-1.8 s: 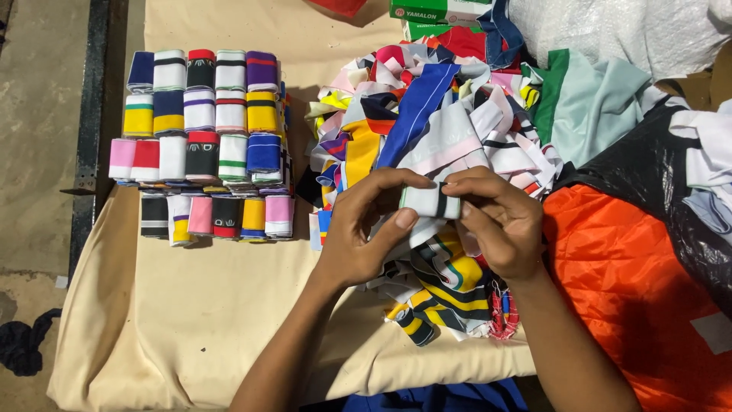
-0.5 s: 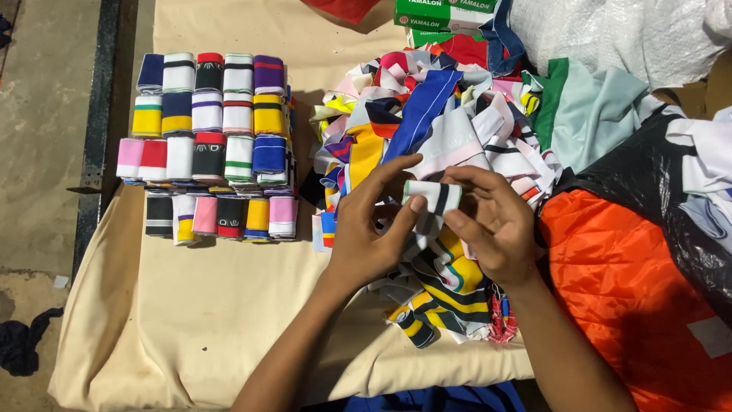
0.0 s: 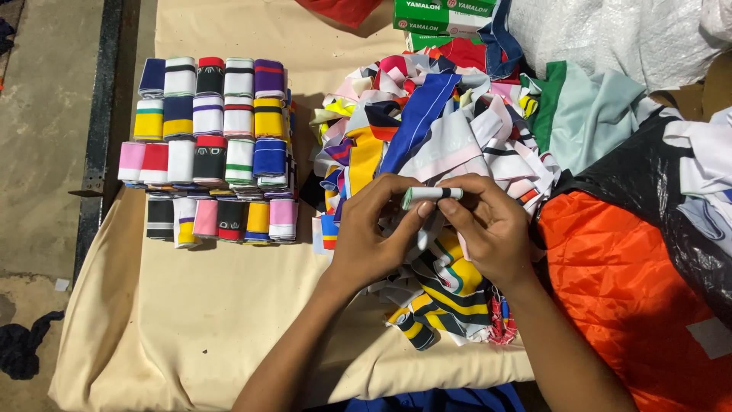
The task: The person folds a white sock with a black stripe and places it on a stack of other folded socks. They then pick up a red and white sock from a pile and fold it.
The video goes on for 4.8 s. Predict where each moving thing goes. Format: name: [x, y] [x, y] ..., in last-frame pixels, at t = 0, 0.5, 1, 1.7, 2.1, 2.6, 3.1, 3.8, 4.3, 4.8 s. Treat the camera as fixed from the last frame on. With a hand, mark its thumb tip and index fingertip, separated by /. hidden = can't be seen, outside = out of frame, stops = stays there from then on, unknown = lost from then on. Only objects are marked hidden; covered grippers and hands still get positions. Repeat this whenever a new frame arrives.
left hand: [425, 205]/[425, 187] [414, 198]/[421, 186] [416, 199]/[417, 180] [428, 201]/[425, 167] [421, 201]/[422, 176] [416, 203]/[415, 167] [422, 197]/[423, 180] [414, 195]/[423, 175] [425, 196]/[424, 171] [426, 191]/[432, 177]
right hand: [449, 204]/[443, 187] [444, 219]/[437, 200] [449, 208]/[441, 191] [450, 201]/[445, 183] [446, 205]/[439, 188] [444, 205]/[435, 179] [446, 205]/[438, 192] [446, 203]/[442, 184] [445, 202]/[444, 164] [449, 194]/[439, 160]

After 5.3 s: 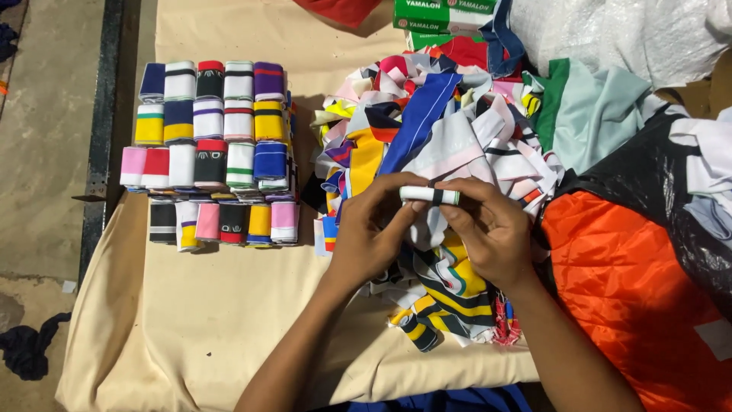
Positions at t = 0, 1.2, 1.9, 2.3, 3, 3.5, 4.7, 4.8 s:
left hand: [420, 205]/[427, 180] [415, 201]/[421, 179] [420, 207]/[427, 184] [441, 232]/[420, 154] [417, 204]/[423, 180] [418, 208]/[411, 169] [426, 212]/[418, 195] [431, 211]/[422, 195]
right hand: [452, 209]/[442, 189] [456, 197]/[440, 172] [460, 203]/[448, 180] [445, 213]/[437, 197] [451, 205]/[449, 182] [452, 209]/[448, 187] [448, 204]/[438, 184] [451, 203]/[445, 178]

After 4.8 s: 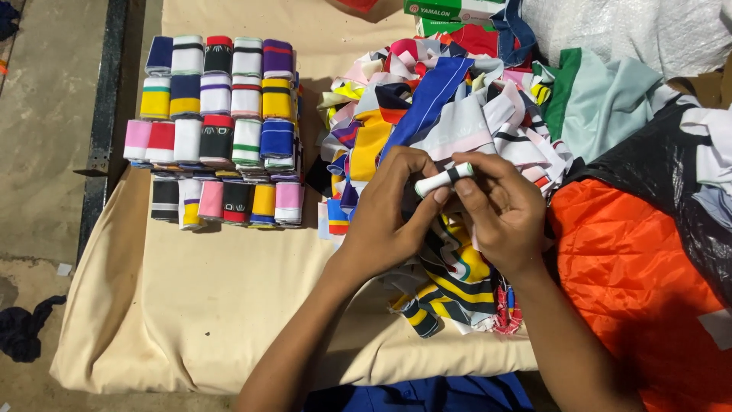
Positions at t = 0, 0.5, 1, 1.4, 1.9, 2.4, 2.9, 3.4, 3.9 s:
white sock with black stripe: [444, 179] [311, 214] [175, 206] [179, 200] [183, 199] [190, 201] stops
bunch of colorful unfolded socks: [444, 152] [444, 152] [444, 152] [444, 152] [444, 152] [444, 152] [444, 152] [452, 145] [486, 127]
left hand: [444, 189]/[435, 174] [316, 224]/[299, 214] [153, 224]/[145, 224] [181, 227]/[175, 239] [173, 230]/[165, 226] [173, 233]/[154, 215] [377, 237]/[374, 211] [447, 155]/[415, 103] [458, 129]/[418, 68]
right hand: [464, 184]/[458, 159] [323, 213]/[330, 193] [164, 195]/[148, 190] [191, 206]/[181, 208] [202, 224]/[189, 204] [229, 254]/[180, 233] [459, 215]/[465, 188] [459, 164]/[494, 124] [490, 162]/[566, 134]

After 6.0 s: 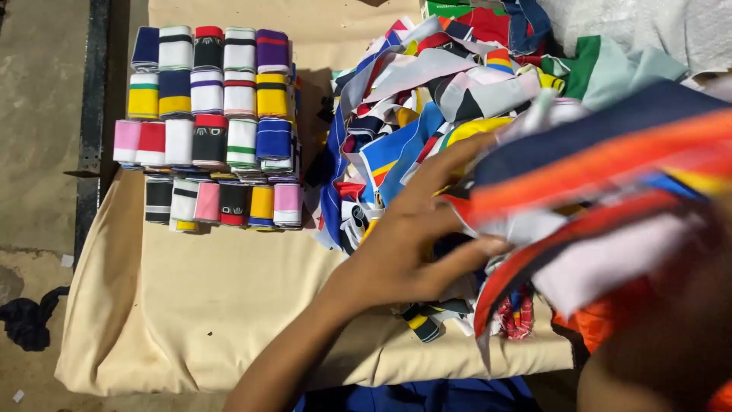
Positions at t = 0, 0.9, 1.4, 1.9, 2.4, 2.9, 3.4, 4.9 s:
navy, red and white sock: [572, 154] [443, 195] [420, 182] [459, 215] [485, 134] [458, 138] [456, 162] [449, 159]
bunch of colorful unfolded socks: [452, 166] [464, 184] stops
pale pink sock with red end: hidden [536, 172] [565, 124] stops
left hand: [492, 243]/[510, 221] [412, 218]/[425, 174] [454, 226]/[460, 210] [444, 121]/[439, 146] [465, 173]/[468, 131] [445, 147]/[437, 176] [446, 149]/[450, 150] [442, 162]/[444, 152]

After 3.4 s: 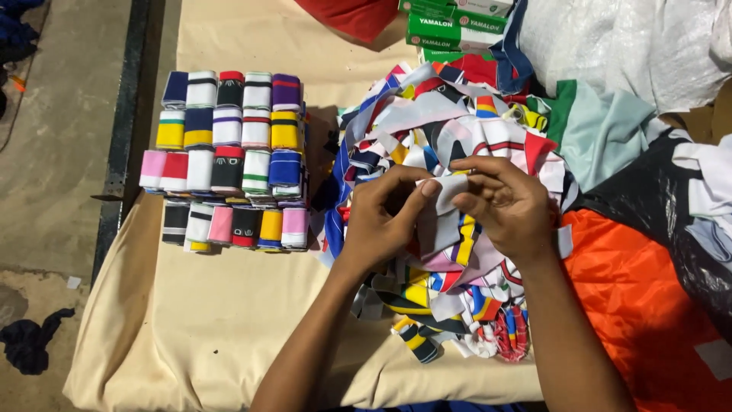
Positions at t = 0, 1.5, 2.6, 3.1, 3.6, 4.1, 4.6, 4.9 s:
left hand: [436, 181]/[440, 182] [434, 193]/[436, 183] [426, 194]/[434, 177] [414, 192]/[433, 186] [441, 196]/[433, 164] [436, 193]/[432, 176] [439, 198]/[436, 180] [436, 197]/[442, 182]
right hand: [452, 193]/[453, 172] [451, 197]/[448, 186] [462, 195]/[454, 179] [473, 202]/[456, 188] [452, 199]/[447, 186] [452, 196]/[446, 186] [456, 195]/[453, 183] [454, 199]/[452, 182]

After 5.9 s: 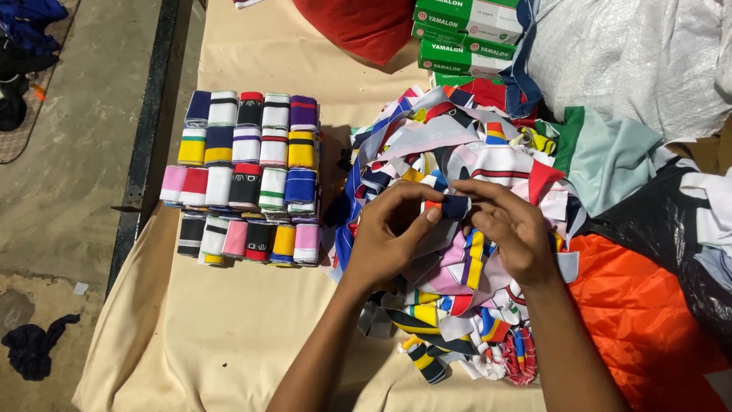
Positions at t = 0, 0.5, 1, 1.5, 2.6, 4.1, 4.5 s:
left hand: [434, 211]/[445, 195] [440, 217]/[435, 193] [439, 213]/[442, 199] [435, 217]/[441, 203] [441, 227]/[436, 206] [435, 219]/[438, 200] [420, 206]/[441, 195]
right hand: [477, 219]/[459, 188] [461, 221]/[458, 207] [452, 220]/[450, 211] [464, 219]/[457, 210] [459, 218]/[451, 206] [458, 221]/[452, 207] [468, 218]/[453, 208]

